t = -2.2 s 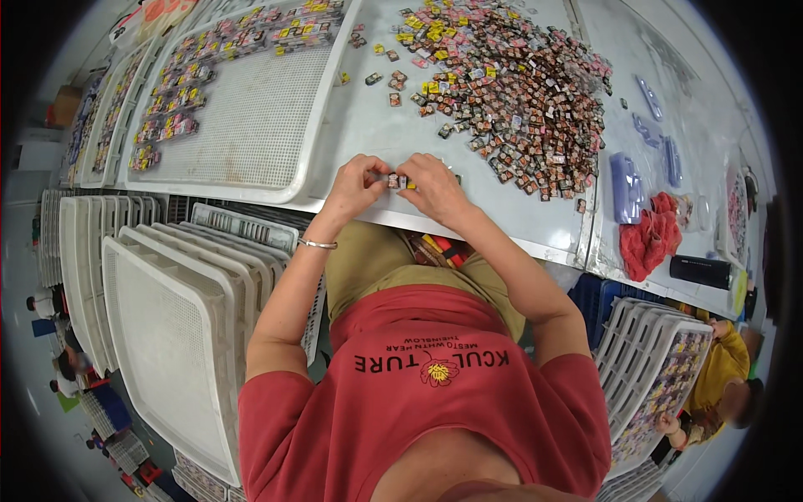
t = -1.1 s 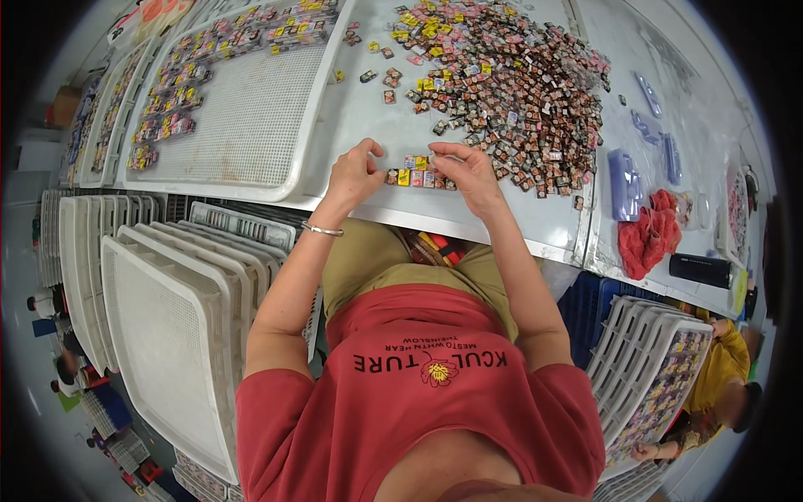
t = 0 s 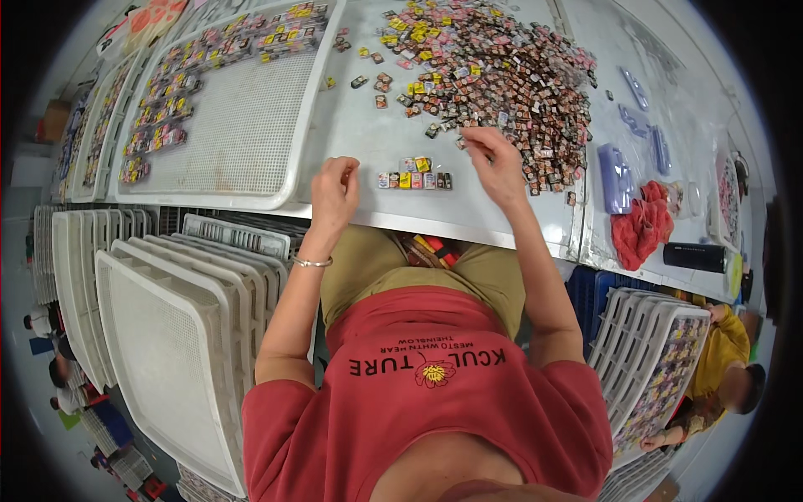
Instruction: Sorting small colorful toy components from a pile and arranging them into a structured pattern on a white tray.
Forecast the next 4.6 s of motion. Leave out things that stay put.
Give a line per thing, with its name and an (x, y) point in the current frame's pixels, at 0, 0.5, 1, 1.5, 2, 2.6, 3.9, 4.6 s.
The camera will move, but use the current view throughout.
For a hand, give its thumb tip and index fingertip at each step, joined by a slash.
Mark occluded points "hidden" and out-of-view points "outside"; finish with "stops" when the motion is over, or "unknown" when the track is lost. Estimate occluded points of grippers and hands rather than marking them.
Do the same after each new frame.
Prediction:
small yellow toy piece: (423, 164) (423, 164) (420, 165) (420, 146) (408, 150) (449, 161) (445, 164) hidden
left hand: (357, 174)/(358, 161) (411, 220)/(408, 180) (405, 200)/(406, 174) (409, 193)/(403, 170) (410, 192)/(401, 165) (390, 153)/(390, 152) (419, 165)/(420, 162) (406, 173)/(408, 164)
right hand: (468, 150)/(458, 139) (440, 191)/(438, 182) (422, 173)/(416, 157) (419, 152)/(417, 139) (410, 158)/(410, 142) (449, 168)/(452, 156) (442, 167)/(446, 156) (419, 164)/(421, 162)

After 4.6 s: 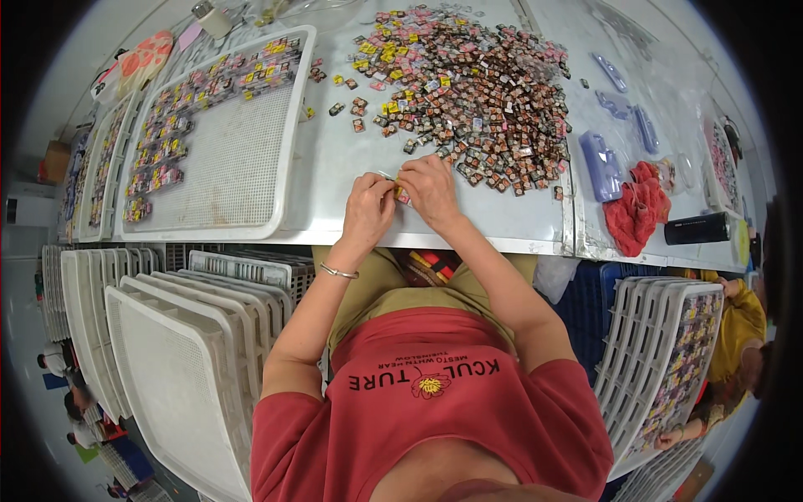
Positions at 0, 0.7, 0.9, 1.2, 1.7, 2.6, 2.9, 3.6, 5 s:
clear plastic pack of small colorful pieces: (400, 193) (415, 193) (417, 191) (415, 193) (412, 187) stops
left hand: (390, 191)/(392, 182) (410, 211)/(416, 173) (409, 209)/(415, 172) (409, 209)/(414, 177) (410, 214)/(425, 182) (413, 218)/(429, 196) (413, 215)/(425, 191) stops
right hand: (402, 181)/(404, 179) (437, 193)/(435, 186) (425, 206)/(422, 194) (427, 211)/(426, 201) (433, 209)/(430, 197) (437, 208)/(437, 201) (440, 209)/(438, 200) (434, 209)/(439, 194) (440, 195)/(441, 192)

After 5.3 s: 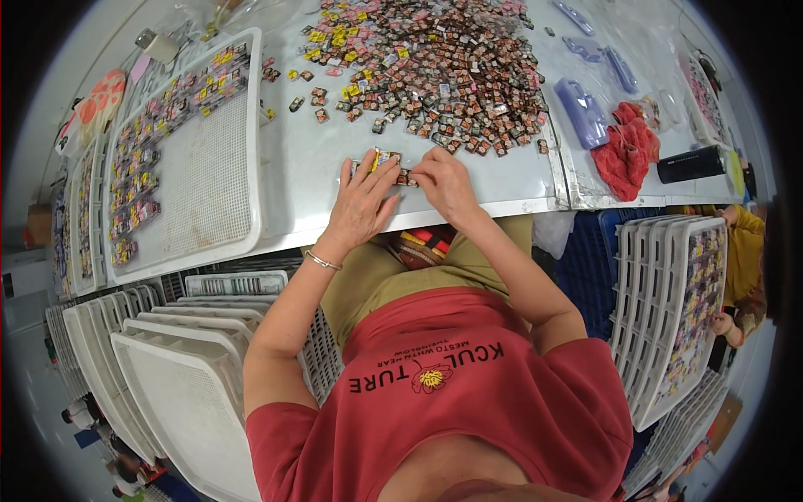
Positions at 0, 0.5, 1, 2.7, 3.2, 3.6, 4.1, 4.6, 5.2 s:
small yellow toy piece: (376, 157) (376, 157) (376, 157) (375, 155) (375, 149) (358, 122) (373, 159) stops
left hand: (393, 198)/(397, 169) (363, 178)/(364, 150) (385, 186)/(368, 147) (369, 156)/(372, 152) (365, 153)/(371, 149) (342, 126)/(351, 124) (369, 180)/(366, 165) stops
right hand: (418, 175)/(416, 169) (444, 180)/(421, 161) (440, 172)/(411, 149) (381, 141)/(383, 131) (377, 158)/(379, 143) (364, 131)/(358, 113) (374, 157)/(378, 156) (383, 156)/(379, 154) (383, 165)/(383, 162)

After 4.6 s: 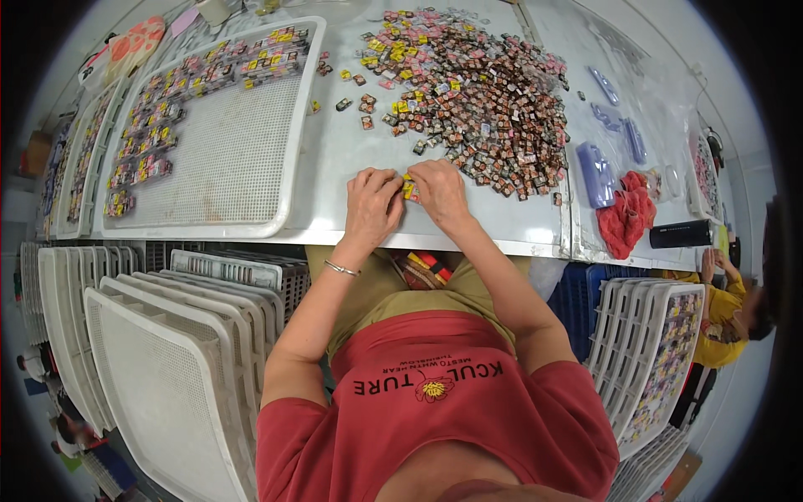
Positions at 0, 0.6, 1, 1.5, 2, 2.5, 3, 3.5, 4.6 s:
clear plastic pack of small colorful pieces: (410, 190) (409, 190) (419, 190) (412, 188) (410, 189) (409, 189) (393, 174) (388, 163) (403, 176)
small yellow toy piece: (408, 178) (408, 179) (411, 175) (411, 175) (404, 175) (400, 178) (383, 163) (377, 154) (394, 160)
left hand: (397, 195)/(400, 180) (397, 196)/(402, 179) (394, 193)/(397, 179) (377, 174)/(372, 149) (371, 180)/(372, 165) (372, 185)/(374, 176) (373, 159)/(378, 157) (361, 161)/(367, 159) (391, 168)/(393, 165)
right hand: (416, 177)/(413, 174) (413, 185)/(414, 182) (441, 176)/(429, 166) (455, 200)/(455, 185) (448, 191)/(445, 185) (445, 181)/(439, 176) (421, 174)/(419, 164) (418, 151)/(412, 143) (396, 151)/(394, 150)

